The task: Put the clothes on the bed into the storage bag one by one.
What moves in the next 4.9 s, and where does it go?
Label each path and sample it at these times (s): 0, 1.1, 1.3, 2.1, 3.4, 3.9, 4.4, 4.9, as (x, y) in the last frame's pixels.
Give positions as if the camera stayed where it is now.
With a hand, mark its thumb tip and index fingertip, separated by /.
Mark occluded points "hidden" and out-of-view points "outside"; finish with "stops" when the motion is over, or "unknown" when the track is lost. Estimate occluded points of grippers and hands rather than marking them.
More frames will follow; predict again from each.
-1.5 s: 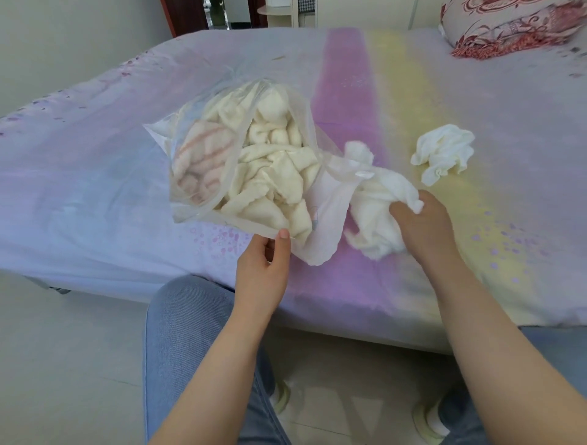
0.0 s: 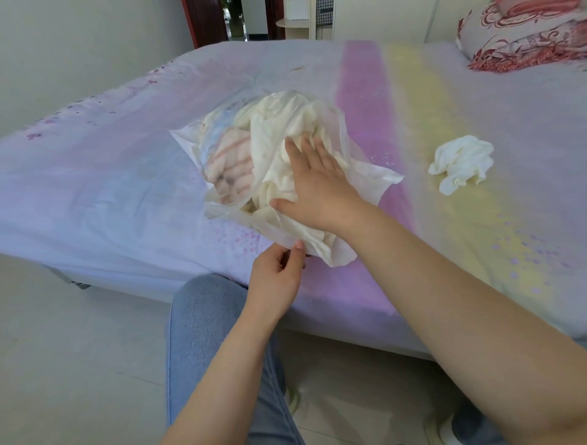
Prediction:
clear plastic zip storage bag: (275, 172) (287, 167) (287, 171) (287, 171) (280, 176) (276, 176) (263, 171) (260, 170)
larger white cloth: (286, 170) (314, 175) (314, 175) (314, 175) hidden hidden hidden hidden
small crumpled white cloth: (463, 161) (463, 161) (463, 161) (411, 223) (319, 175) (308, 178) hidden hidden
left hand: (297, 240)/(301, 266) (346, 255)/(353, 279) (390, 271)/(390, 276) (418, 264)/(406, 245) (296, 244)/(301, 275) (288, 247)/(301, 264) (264, 252)/(289, 278) (289, 236)/(291, 233)
right hand: (274, 195)/(292, 135) (429, 192)/(412, 179) (435, 191)/(431, 181) (443, 210)/(442, 196) (262, 202)/(275, 161) (281, 231)/(257, 190) (264, 211)/(254, 185) (295, 116)/(284, 90)

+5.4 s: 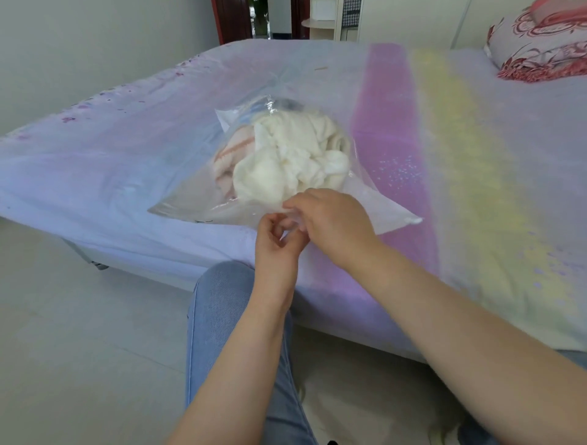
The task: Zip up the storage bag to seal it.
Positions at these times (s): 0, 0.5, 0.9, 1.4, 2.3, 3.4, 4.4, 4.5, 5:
clear plastic zip storage bag: (284, 165) (278, 172) (277, 175) (278, 179) (277, 185) (278, 186) (290, 185) (290, 183) (293, 179)
left hand: (308, 225)/(298, 222) (276, 214)/(277, 216) (269, 214)/(268, 235) (388, 242)/(389, 279) (379, 243)/(378, 265) (343, 233)/(334, 254) (330, 231)/(323, 251) (320, 230)/(314, 252) (310, 228)/(310, 260)
right hand: (298, 216)/(284, 201) (369, 203)/(381, 192) (376, 230)/(375, 256) (376, 241)/(364, 265) (382, 247)/(392, 264) (379, 234)/(398, 251) (382, 229)/(393, 248) (384, 227)/(396, 247) (340, 220)/(345, 249)

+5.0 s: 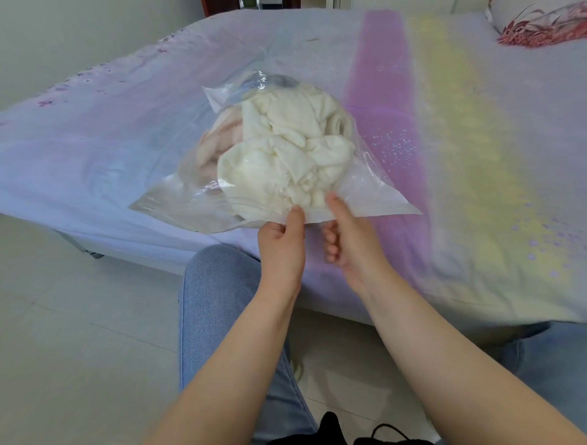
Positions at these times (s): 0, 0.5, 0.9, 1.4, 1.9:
clear plastic zip storage bag: (277, 156) (296, 150) stops
left hand: (297, 207)/(296, 239) (273, 200)/(268, 234) (244, 209)/(238, 241) (241, 219)/(235, 248) (255, 223)/(247, 245)
right hand: (328, 197)/(333, 227) (339, 201)/(327, 197) (349, 200)/(339, 192) (355, 193)/(347, 193) (360, 185)/(353, 182)

